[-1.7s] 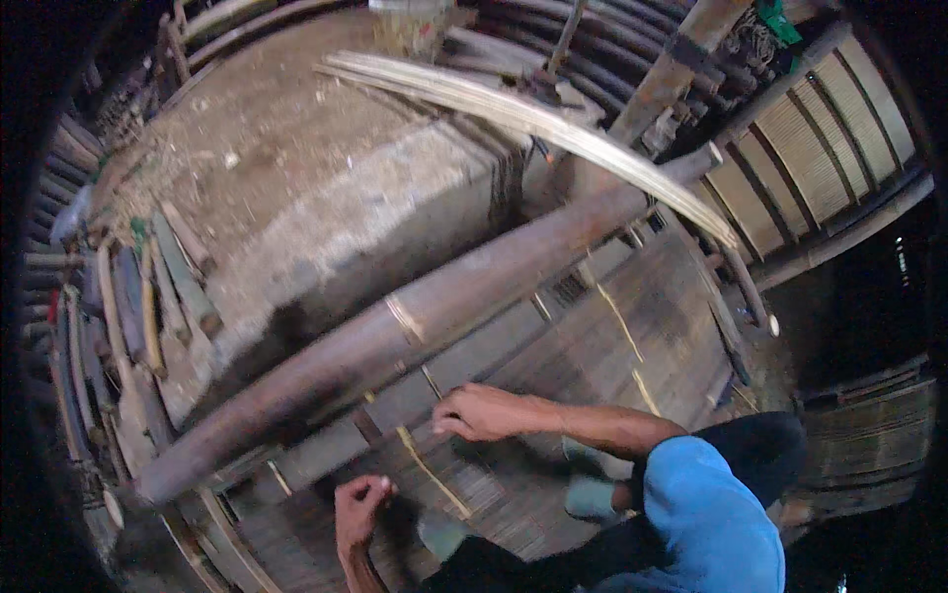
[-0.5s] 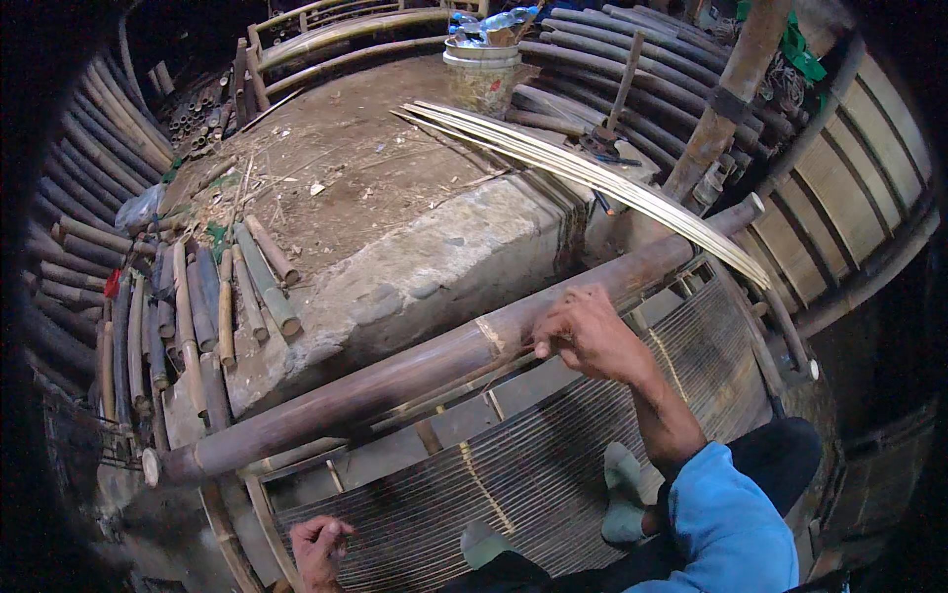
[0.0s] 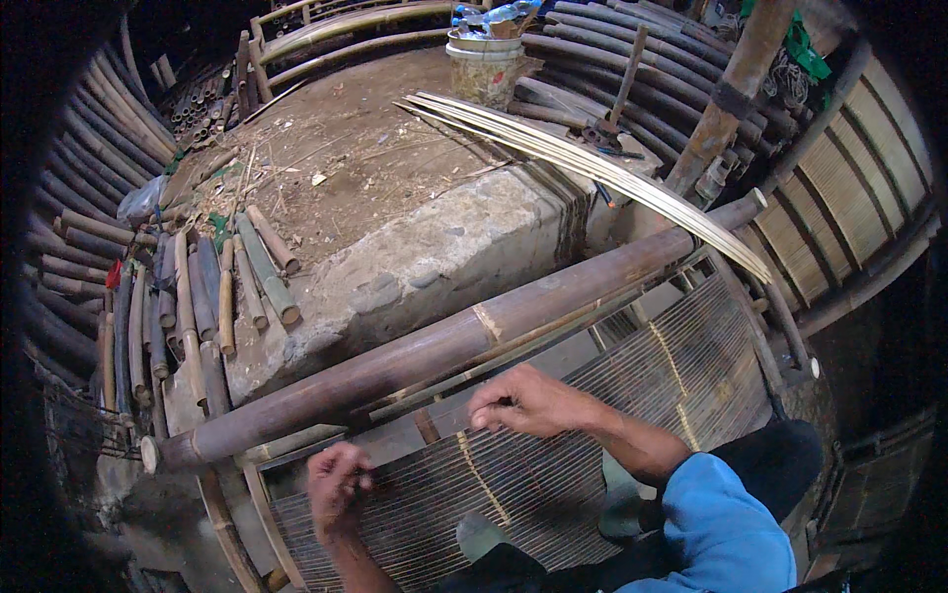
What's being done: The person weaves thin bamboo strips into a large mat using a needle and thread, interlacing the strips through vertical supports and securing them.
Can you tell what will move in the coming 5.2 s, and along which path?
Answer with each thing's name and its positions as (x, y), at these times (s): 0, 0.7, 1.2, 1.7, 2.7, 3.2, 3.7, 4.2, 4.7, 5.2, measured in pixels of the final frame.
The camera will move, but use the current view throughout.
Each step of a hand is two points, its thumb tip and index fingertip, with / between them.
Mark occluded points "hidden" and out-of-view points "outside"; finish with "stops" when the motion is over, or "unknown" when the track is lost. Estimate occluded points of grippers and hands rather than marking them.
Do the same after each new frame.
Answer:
thin orange thread: (422, 442) (416, 408) (437, 396) (438, 404) (455, 517) (425, 523) (329, 493) (341, 472) (348, 448) (360, 445)
left hand: (359, 451)/(373, 465) (370, 423)/(369, 412) (425, 419)/(432, 410) (428, 413)/(437, 403) (445, 529)/(451, 526) (417, 536)/(422, 533) (331, 510)/(331, 503) (335, 482)/(336, 475) (348, 466)/(349, 460) (357, 460)/(357, 454)
right hand: (477, 426)/(478, 421) (485, 418)/(481, 411) (463, 413)/(465, 408) (456, 433)/(461, 430) (372, 473)/(363, 465) (340, 485)/(335, 480) (337, 477)/(340, 478) (354, 479)/(354, 478) (361, 457)/(362, 460) (367, 453)/(368, 452)

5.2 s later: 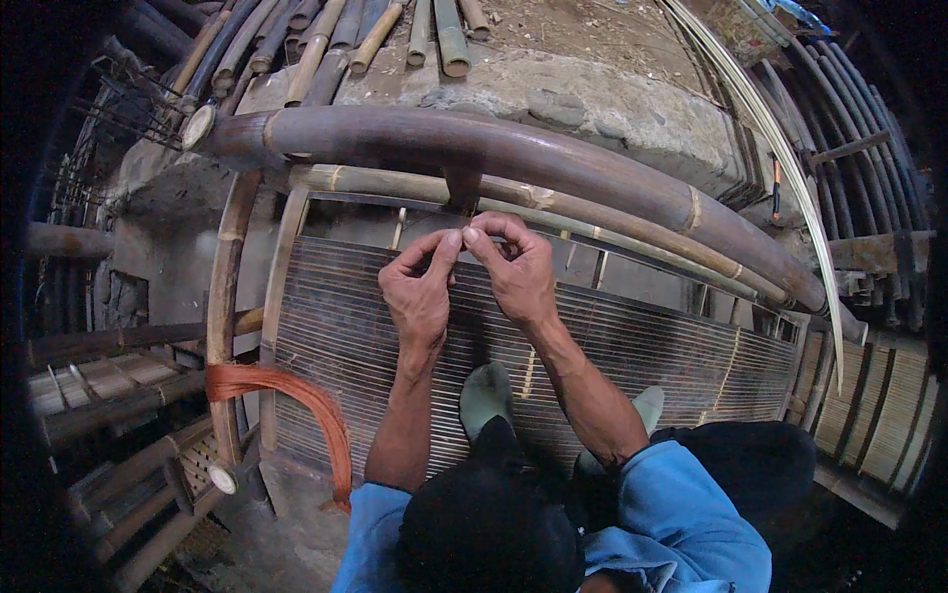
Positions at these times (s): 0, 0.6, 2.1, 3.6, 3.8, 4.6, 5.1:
thin orange thread: (467, 222) (456, 255) (432, 274) (432, 275) (432, 275) (458, 316) (430, 316)
left hand: (452, 236)/(452, 230) (447, 256)/(447, 258) (427, 278)/(417, 253) (419, 275)/(422, 276) (416, 283)/(419, 282) (446, 316)/(447, 305) (362, 255)/(370, 249)
right hand: (471, 234)/(468, 235) (489, 264)/(468, 236) (440, 278)/(438, 266) (437, 301)/(439, 268) (452, 271)/(461, 285) (476, 324)/(493, 358) (453, 326)/(459, 330)

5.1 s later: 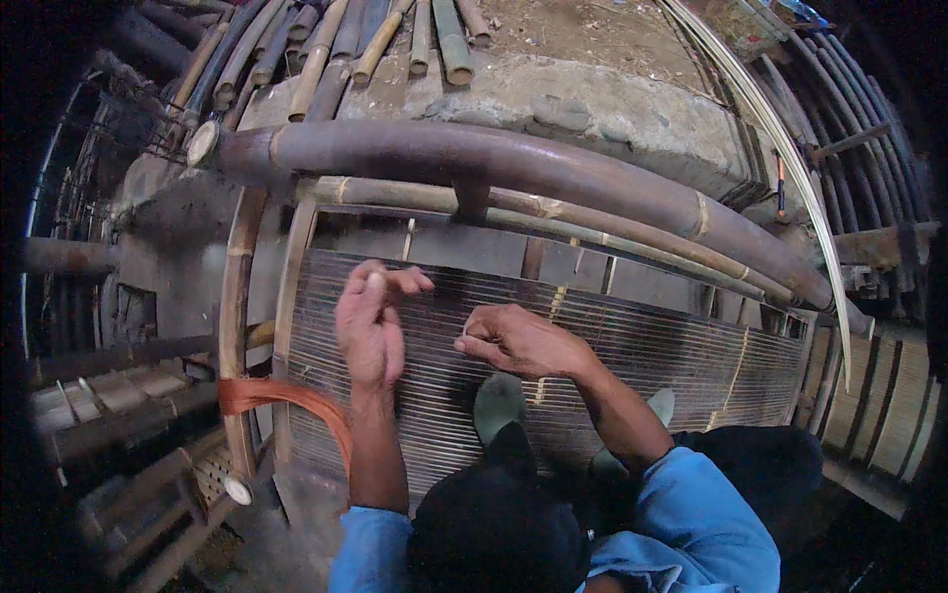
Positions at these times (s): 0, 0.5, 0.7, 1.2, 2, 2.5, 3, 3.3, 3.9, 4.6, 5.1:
thin orange thread: (444, 329) (450, 299) (450, 301) (443, 293) (440, 284) (441, 287) (412, 285) (453, 286) (474, 306) (484, 240) (484, 349)
left hand: (376, 272)/(383, 265) (447, 299)/(438, 288) (443, 303)/(441, 295) (439, 294)/(442, 282) (437, 292)/(425, 272) (435, 290)/(436, 281) (407, 273)/(416, 269) (416, 280)/(423, 275) (457, 305)/(460, 302) (195, 383)/(194, 368) (153, 432)/(157, 435)
right hand: (467, 338)/(473, 341) (457, 310)/(448, 289) (463, 300)/(463, 290) (442, 301)/(449, 294) (453, 287)/(454, 278) (450, 288)/(448, 279) (420, 339)/(420, 282) (471, 279)/(466, 295) (499, 282)/(494, 322) (640, 237)/(658, 260) (658, 325)/(644, 313)

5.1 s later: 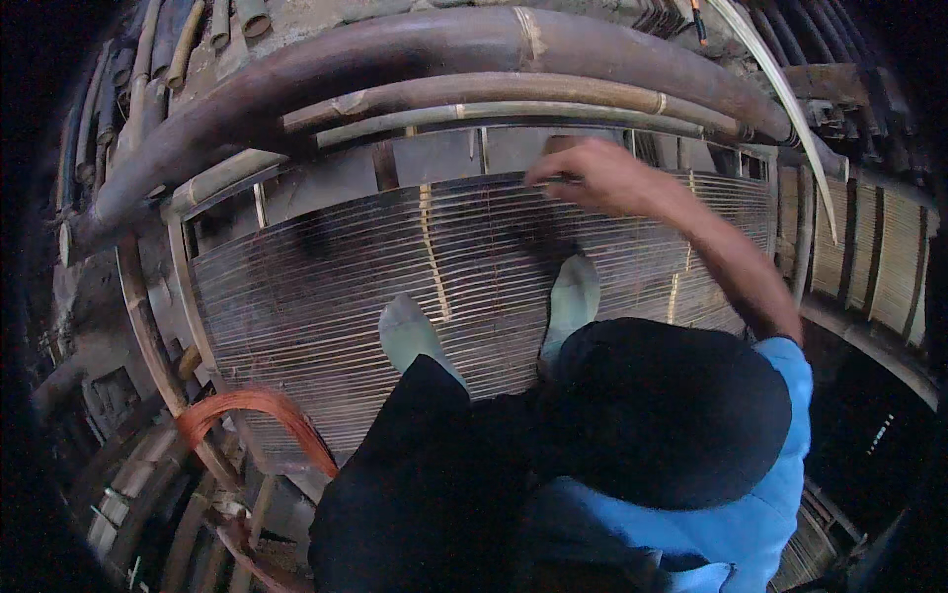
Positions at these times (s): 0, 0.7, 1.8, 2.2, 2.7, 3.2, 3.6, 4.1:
thin orange thread: (370, 282) (244, 338) (218, 378) (232, 365) (160, 302) (272, 331) (412, 242) (511, 242)
left hand: (163, 496)/(168, 497) (228, 425)/(238, 438) (210, 405)/(209, 371) (219, 394)/(217, 366) (186, 399)/(144, 442) (291, 387)/(289, 373) (312, 330)/(316, 334) (513, 250)/(506, 252)
right hand: (555, 190)/(531, 180) (500, 191)/(489, 187) (237, 356)/(231, 339) (246, 360)/(251, 353) (145, 224)/(169, 206) unknown

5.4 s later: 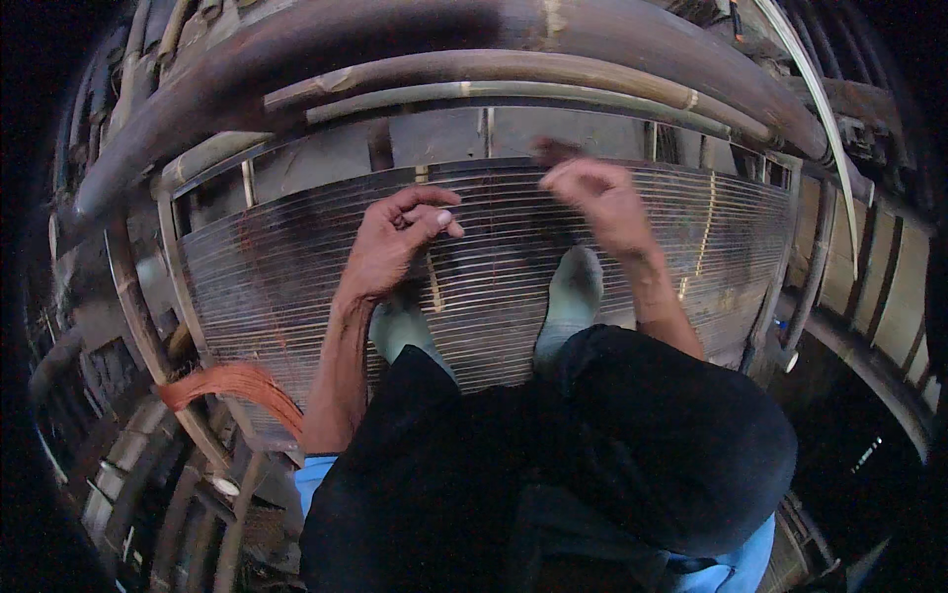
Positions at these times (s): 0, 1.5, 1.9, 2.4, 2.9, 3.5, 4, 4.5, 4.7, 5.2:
thin orange thread: (489, 205) (446, 205) (494, 192) (466, 187) (455, 212) (450, 223) (474, 190) (479, 202) (477, 204) (431, 201)
left hand: (446, 213)/(457, 205) (285, 187)/(299, 174) (402, 182)/(406, 174) (449, 177)/(456, 178) (440, 174)/(454, 177) (446, 180)/(451, 179) (464, 195)/(464, 190) (476, 199)/(474, 194) (470, 202)/(472, 201) (138, 325)/(131, 321)
right hand: (550, 186)/(539, 184) (618, 222)/(621, 216) (633, 188)/(643, 179) (478, 196)/(478, 188) (463, 223)/(460, 217) (461, 239)/(459, 224) (480, 194)/(481, 188) (481, 210)/(482, 207) (478, 215)/(477, 214) (598, 125)/(606, 103)

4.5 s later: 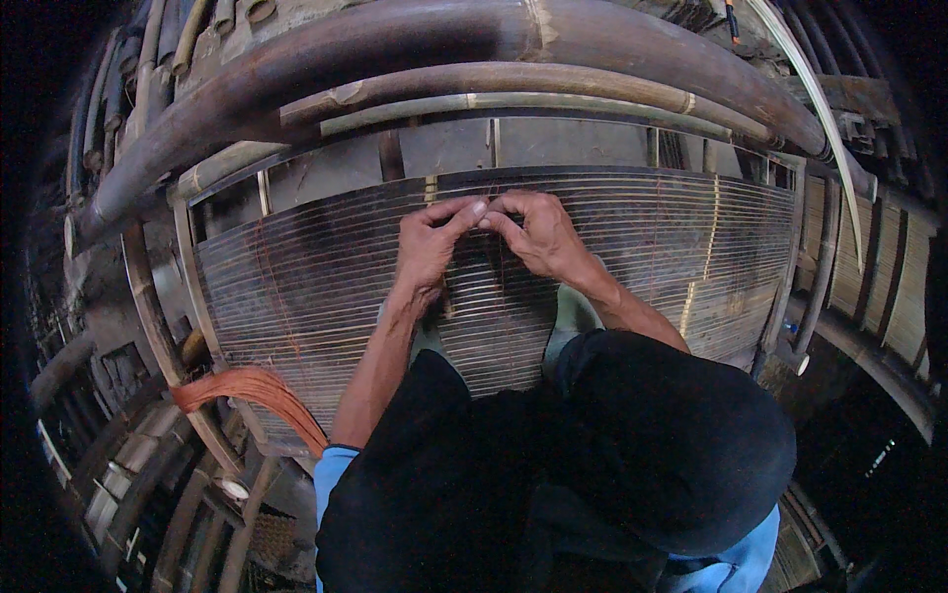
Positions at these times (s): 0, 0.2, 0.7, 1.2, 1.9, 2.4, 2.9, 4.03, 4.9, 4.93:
thin orange thread: (486, 211) (484, 213) (441, 213) (318, 253) (409, 192) (429, 199) (435, 200) (437, 178) (432, 106) (432, 105)
left hand: (482, 207)/(481, 204) (477, 211)/(480, 210) (154, 327)/(146, 323) (125, 312)/(126, 307) (337, 190)/(334, 191) (377, 202)/(373, 202) (401, 201)/(397, 203) (417, 180)/(421, 176) (409, 113)/(424, 104) (411, 110)/(424, 102)
right hand: (487, 218)/(488, 216) (485, 223)/(484, 222) (597, 133)/(604, 112) (496, 200)/(472, 200) (501, 202)/(470, 200) (483, 210)/(468, 201) (479, 211)/(467, 204) (465, 174)/(458, 164) (449, 113)/(452, 121) (450, 113)/(453, 121)

